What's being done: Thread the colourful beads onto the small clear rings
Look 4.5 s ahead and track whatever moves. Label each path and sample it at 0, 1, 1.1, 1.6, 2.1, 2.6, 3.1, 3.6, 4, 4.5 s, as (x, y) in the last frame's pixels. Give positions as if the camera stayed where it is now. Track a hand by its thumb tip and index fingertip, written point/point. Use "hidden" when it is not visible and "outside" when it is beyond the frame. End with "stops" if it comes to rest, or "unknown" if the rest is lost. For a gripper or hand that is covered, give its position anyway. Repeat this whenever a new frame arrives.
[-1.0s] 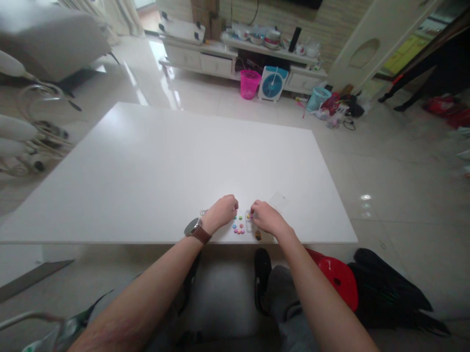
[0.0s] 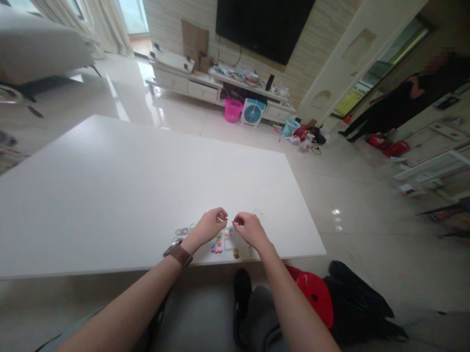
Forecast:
purple bead: (234, 223) (229, 231) (229, 231) (230, 230) (231, 230) hidden hidden hidden hidden hidden
left hand: (226, 223)/(228, 220) (216, 219)/(219, 219) (216, 219)/(220, 219) (216, 220)/(220, 220) (217, 221)/(219, 220) (217, 221)/(219, 220) (217, 220)/(219, 220) (217, 221)/(220, 221) (217, 221)/(219, 221) (209, 229)/(216, 228)

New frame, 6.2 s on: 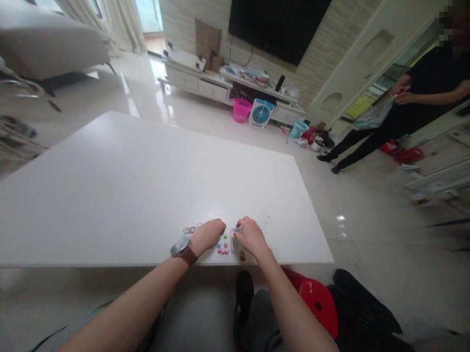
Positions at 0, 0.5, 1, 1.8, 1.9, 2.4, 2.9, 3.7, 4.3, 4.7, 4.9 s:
teal bead: (224, 227) (227, 221) (231, 223) (235, 231) stops
coral bead: hidden hidden hidden hidden hidden (223, 225) (223, 225) (223, 225) (229, 223) (234, 227) (237, 230)
left hand: (216, 234)/(221, 237) (223, 224)/(230, 222) (231, 224)/(234, 223) (226, 219)/(232, 217) (227, 219)/(231, 217) (211, 219)/(216, 218) (214, 221)/(218, 219) (219, 224)/(223, 224) (228, 225)/(231, 224) (231, 227)/(234, 222) (224, 223)/(229, 220)

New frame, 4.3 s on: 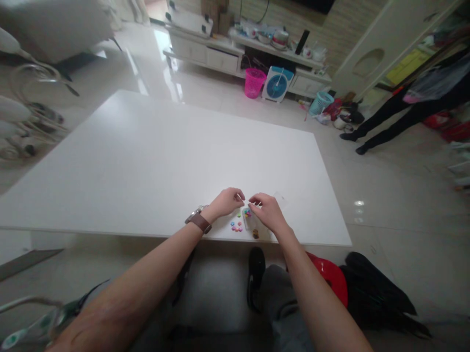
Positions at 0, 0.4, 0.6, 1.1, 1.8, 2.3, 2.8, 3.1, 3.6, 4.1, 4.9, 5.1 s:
coral bead: (242, 202) (247, 206) (250, 209) (250, 210) (250, 212) hidden hidden hidden hidden hidden hidden hidden
left hand: (241, 204)/(244, 203) (244, 206)/(247, 202) (237, 202)/(242, 200) (235, 200)/(240, 199) (236, 200)/(240, 199) (236, 200)/(240, 199) (237, 201)/(240, 200) (233, 198)/(237, 197) (225, 200)/(228, 196) (183, 318)/(194, 294) outside/(196, 338) outside/(127, 325)
right hand: (251, 204)/(249, 204) (248, 207)/(246, 207) (251, 209)/(251, 211) (251, 210)/(252, 215) (250, 212)/(250, 216) (251, 209)/(251, 212) (250, 208)/(249, 211) (251, 209)/(249, 212) (262, 213)/(261, 211) (297, 314)/(289, 293) outside/(302, 340) outside/(346, 341)

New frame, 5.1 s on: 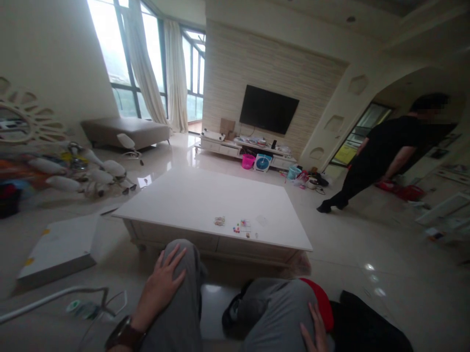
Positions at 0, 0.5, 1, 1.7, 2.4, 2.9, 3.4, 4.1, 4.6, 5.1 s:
left hand: (181, 268)/(186, 250) (166, 276)/(163, 254) (176, 273)/(170, 251) (191, 272)/(190, 248) (200, 272)/(203, 250) (194, 267)/(194, 254) (236, 212)/(236, 213) (235, 234)/(239, 225) (238, 231)/(240, 233) (233, 224)/(234, 226)
right hand: (304, 323)/(308, 301) (288, 300)/(298, 286) (291, 303)/(303, 287) (274, 279)/(282, 266) (272, 278)/(278, 266) (278, 281)/(284, 270) (253, 211)/(252, 213) (248, 220)/(246, 218) (246, 222)/(246, 220) (242, 231)/(241, 228)

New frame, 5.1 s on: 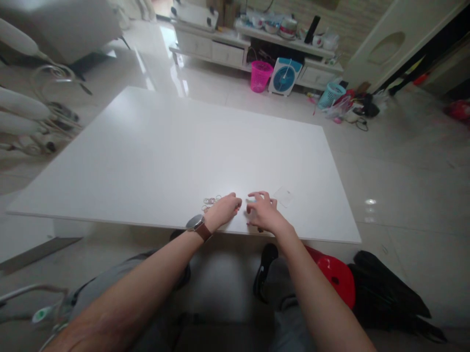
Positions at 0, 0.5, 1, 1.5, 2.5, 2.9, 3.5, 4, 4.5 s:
small clear plastic box: (253, 210) (253, 211) (257, 208) (258, 210) (246, 211) stops
left hand: (236, 209)/(238, 211) (235, 209)/(237, 212) (241, 205)/(243, 208) (235, 204)/(239, 207) (241, 206)/(243, 207) (243, 209)/(245, 207) (239, 205)/(244, 203) (240, 207)/(242, 207) (241, 210)/(250, 203)
right hand: (251, 220)/(249, 216) (249, 216)/(250, 219) (265, 212)/(263, 213) (265, 211)/(265, 213) (248, 208)/(245, 208) (247, 208)/(244, 209) (250, 212)/(253, 215) (252, 207)/(249, 207) (244, 213)/(241, 213)

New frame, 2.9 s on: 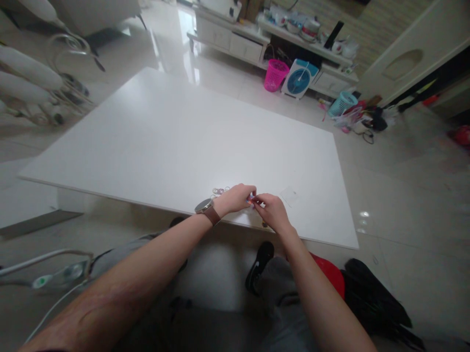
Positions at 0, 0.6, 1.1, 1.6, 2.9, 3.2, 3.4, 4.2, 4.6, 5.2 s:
left hand: (250, 203)/(253, 201) (247, 199)/(252, 198) (248, 200)/(250, 201) (249, 203)/(258, 198) (250, 191)/(256, 187) (249, 191)/(255, 188) (249, 191)/(255, 188) (256, 197)/(262, 190) (257, 197)/(262, 189) (261, 194)/(259, 186)
right hand: (254, 202)/(251, 203) (256, 207)/(258, 210) (259, 202)/(256, 202) (251, 207)/(249, 207) (256, 209)/(255, 211) (255, 211)/(253, 213) (256, 209)/(255, 211) (259, 197)/(257, 199) (261, 195)/(260, 197) (259, 193)/(260, 193)

